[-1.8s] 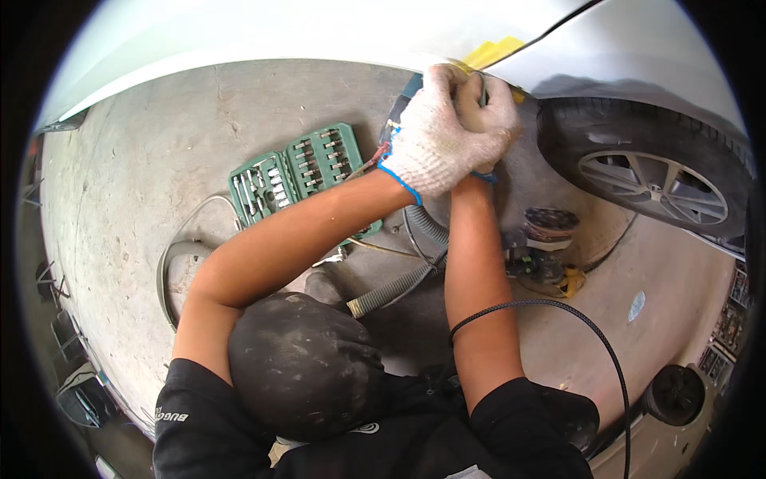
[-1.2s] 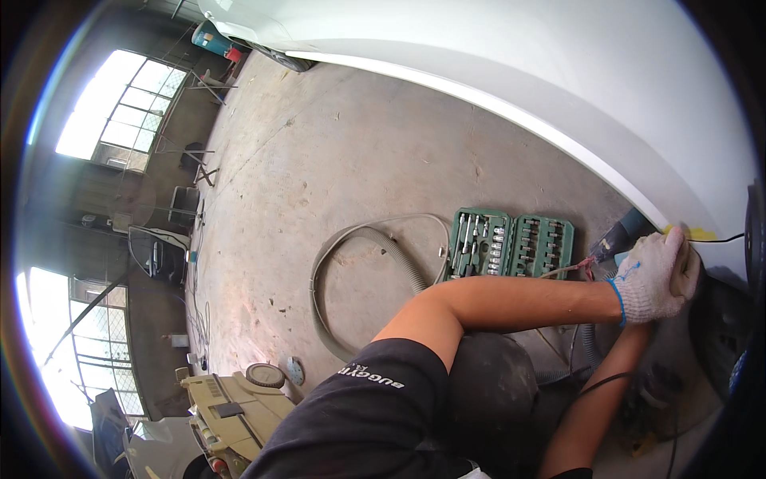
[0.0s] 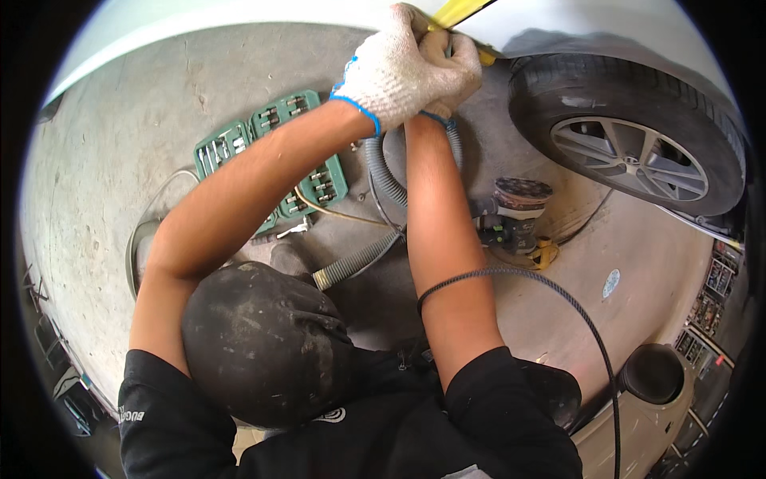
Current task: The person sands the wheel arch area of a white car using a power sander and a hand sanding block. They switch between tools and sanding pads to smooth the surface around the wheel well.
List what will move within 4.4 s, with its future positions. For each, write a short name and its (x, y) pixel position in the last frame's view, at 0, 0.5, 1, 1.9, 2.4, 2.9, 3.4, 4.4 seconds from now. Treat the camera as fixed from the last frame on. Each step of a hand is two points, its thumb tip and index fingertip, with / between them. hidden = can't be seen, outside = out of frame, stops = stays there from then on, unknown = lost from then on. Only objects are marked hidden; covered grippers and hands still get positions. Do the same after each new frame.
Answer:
folded blue sandpaper disc: (449, 50) (451, 51) (447, 52) (425, 148) (419, 82) (417, 68) (401, 56) (465, 79)
left hand: (468, 71)/(419, 25) (465, 77)/(424, 18) (461, 69)/(419, 16) (445, 61)/(435, 42) (439, 58)/(428, 67) (406, 31)/(413, 43) (434, 24)/(431, 33) (452, 60)/(442, 65)
right hand: (435, 26)/(436, 30) (449, 28)/(443, 28) (442, 25)/(438, 30) (462, 107)/(452, 108) (427, 36)/(413, 30) (433, 26)/(411, 16) (472, 40)/(466, 41) (480, 73)/(467, 66)

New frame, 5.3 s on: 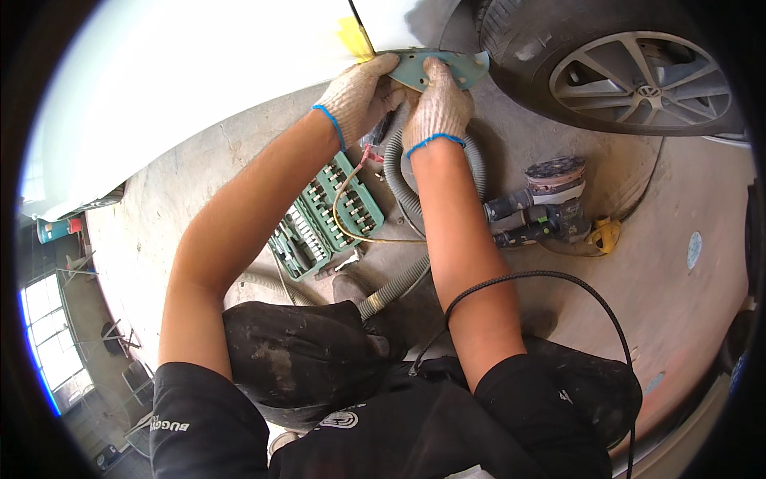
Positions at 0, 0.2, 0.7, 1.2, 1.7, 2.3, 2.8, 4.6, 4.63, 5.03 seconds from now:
folded blue sandpaper disc: (436, 68) (420, 68) (410, 74) (430, 80) (421, 78) (407, 76) (445, 74) (424, 78) (423, 76) (469, 72)
left hand: (390, 57)/(398, 63) (385, 57)/(393, 63) (355, 63)/(374, 71) (368, 67)/(372, 70) (370, 67)/(373, 72) (365, 67)/(367, 76) (390, 59)/(392, 66) (386, 59)/(394, 63) (368, 59)/(378, 62) (420, 61)/(424, 66)
right hand: (425, 55)/(428, 59) (427, 57)/(425, 60) (402, 65)/(394, 68) (413, 67)/(396, 71) (418, 66)/(403, 71) (408, 66)/(394, 71) (427, 61)/(416, 66) (423, 61)/(418, 60) (412, 62)/(411, 61) (452, 59)/(436, 61)

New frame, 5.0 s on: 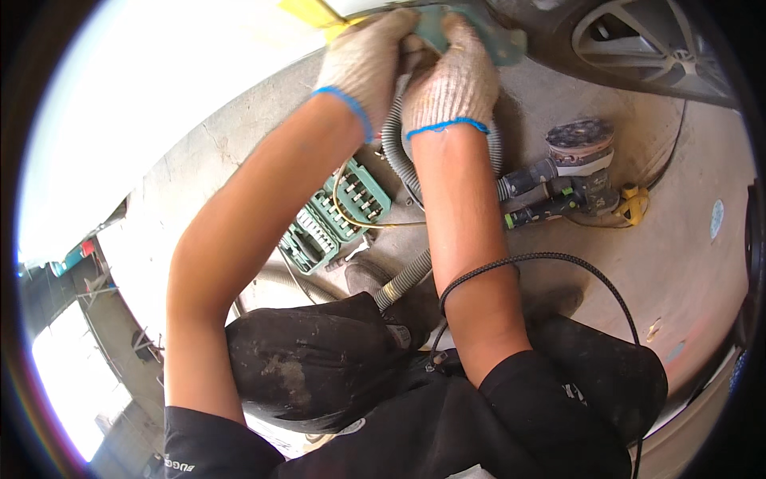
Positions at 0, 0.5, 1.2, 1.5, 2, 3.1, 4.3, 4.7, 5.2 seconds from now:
folded blue sandpaper disc: (469, 31) (533, 70) (525, 82) (452, 101) (420, 113) (453, 49) (463, 63) (460, 64) (452, 71)
left hand: (407, 24)/(414, 29) (459, 57)/(464, 66) (359, 32)/(385, 23) (357, 116)/(366, 100) (416, 124)/(410, 133) (457, 41)/(459, 49) (442, 37)/(449, 38) (443, 38)/(445, 48) (430, 38)/(437, 50)
right hand: (446, 17)/(427, 21) (518, 62)/(522, 52) (511, 78)/(511, 66) (434, 115)/(436, 100) (421, 82)/(425, 78) (357, 16)/outside (335, 10)/(392, 10) (355, 13)/outside (352, 12)/outside

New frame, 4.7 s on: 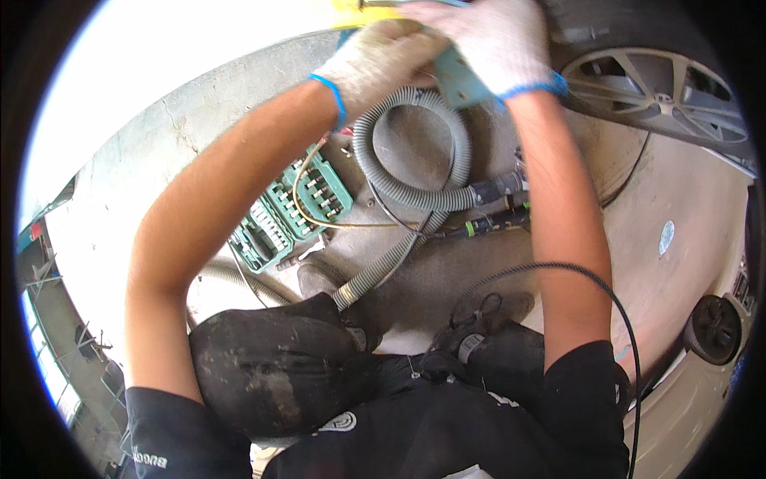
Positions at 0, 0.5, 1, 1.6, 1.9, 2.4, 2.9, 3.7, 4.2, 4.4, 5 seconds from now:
folded blue sandpaper disc: (457, 69) (447, 75) (435, 95) (423, 115) (422, 149) (434, 95) (410, 71) (410, 45) (440, 113) (427, 91) (382, 54)
left hand: (448, 41)/(441, 51) (431, 39)/(431, 51) (394, 30)/(403, 38) (418, 27)/(416, 13) (393, 9)/(400, 12) (423, 105)/(401, 93) (406, 54)/(413, 41) (399, 42)/(399, 38) (415, 89)/(405, 69) (418, 80)/(408, 60) (349, 61)/(349, 21)
right hand: outside outside (338, 2)/outside (409, 59)/(436, 55) (414, 96)/(421, 101) (458, 48)/(455, 51) outside outside/(430, 0) (466, 72)/(462, 67) (428, 52)/(427, 41) (335, 12)/(344, 21)

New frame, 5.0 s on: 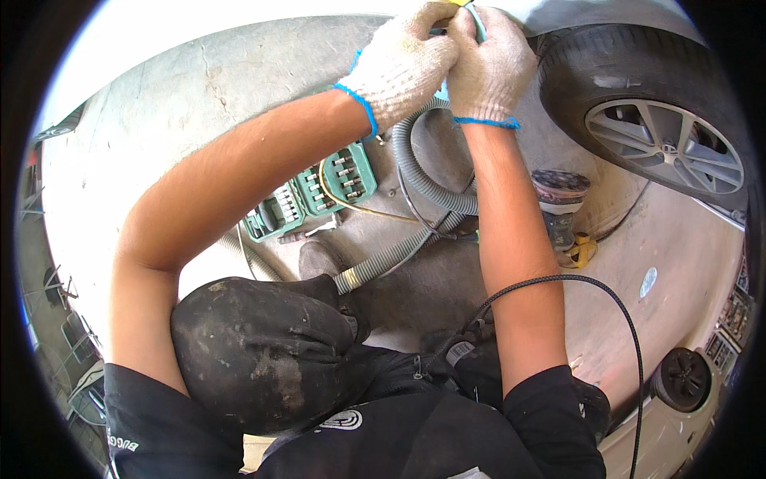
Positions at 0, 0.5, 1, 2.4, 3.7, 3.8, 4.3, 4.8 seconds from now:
folded blue sandpaper disc: (460, 54) (466, 49) (463, 53) (446, 69) (457, 66) (447, 65) (453, 97) (455, 152)
left hand: (433, 49)/(437, 17) (446, 41)/(450, 9) (453, 58)/(455, 20) (454, 47)/(462, 17) (453, 55)/(472, 26) (446, 54)/(468, 29) (427, 59)/(431, 52) (499, 36)/(510, 8)
right hand: (434, 5)/(433, 15) (466, 12)/(462, 16) (468, 13)/(466, 28) (460, 9)/(463, 23) (471, 6)/(472, 20) (461, 13)/(467, 15) (469, 51)/(475, 66) (465, 110)/(468, 126)

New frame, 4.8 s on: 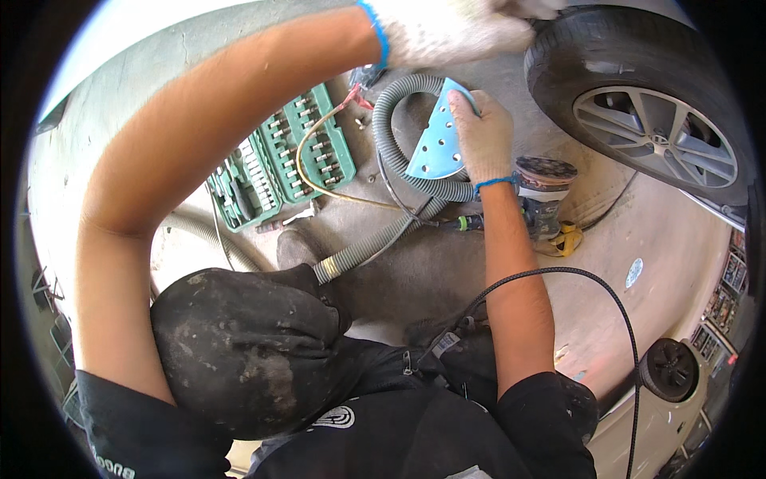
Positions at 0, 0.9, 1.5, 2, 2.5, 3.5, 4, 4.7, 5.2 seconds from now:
folded blue sandpaper disc: (439, 138) (447, 110) (449, 83) (428, 99) (453, 16) (459, 9) (462, 14) (462, 10) (455, 9)
left hand: (488, 20)/outside (466, 131)/(452, 114) (444, 129)/(425, 71) (442, 81)/(433, 96) (423, 43)/(444, 3) (475, 38)/(471, 20) (485, 29)/(462, 10) (487, 34)/(464, 9) (473, 51)/(451, 0)
right hand: (450, 96)/(453, 112) (454, 91)/(463, 113) (465, 88)/(458, 93) (410, 105)/(426, 65) (445, 22)/(458, 30) (430, 21)/(446, 18) (428, 26)/(451, 20) (429, 19)/(451, 23) (419, 18)/(446, 27)

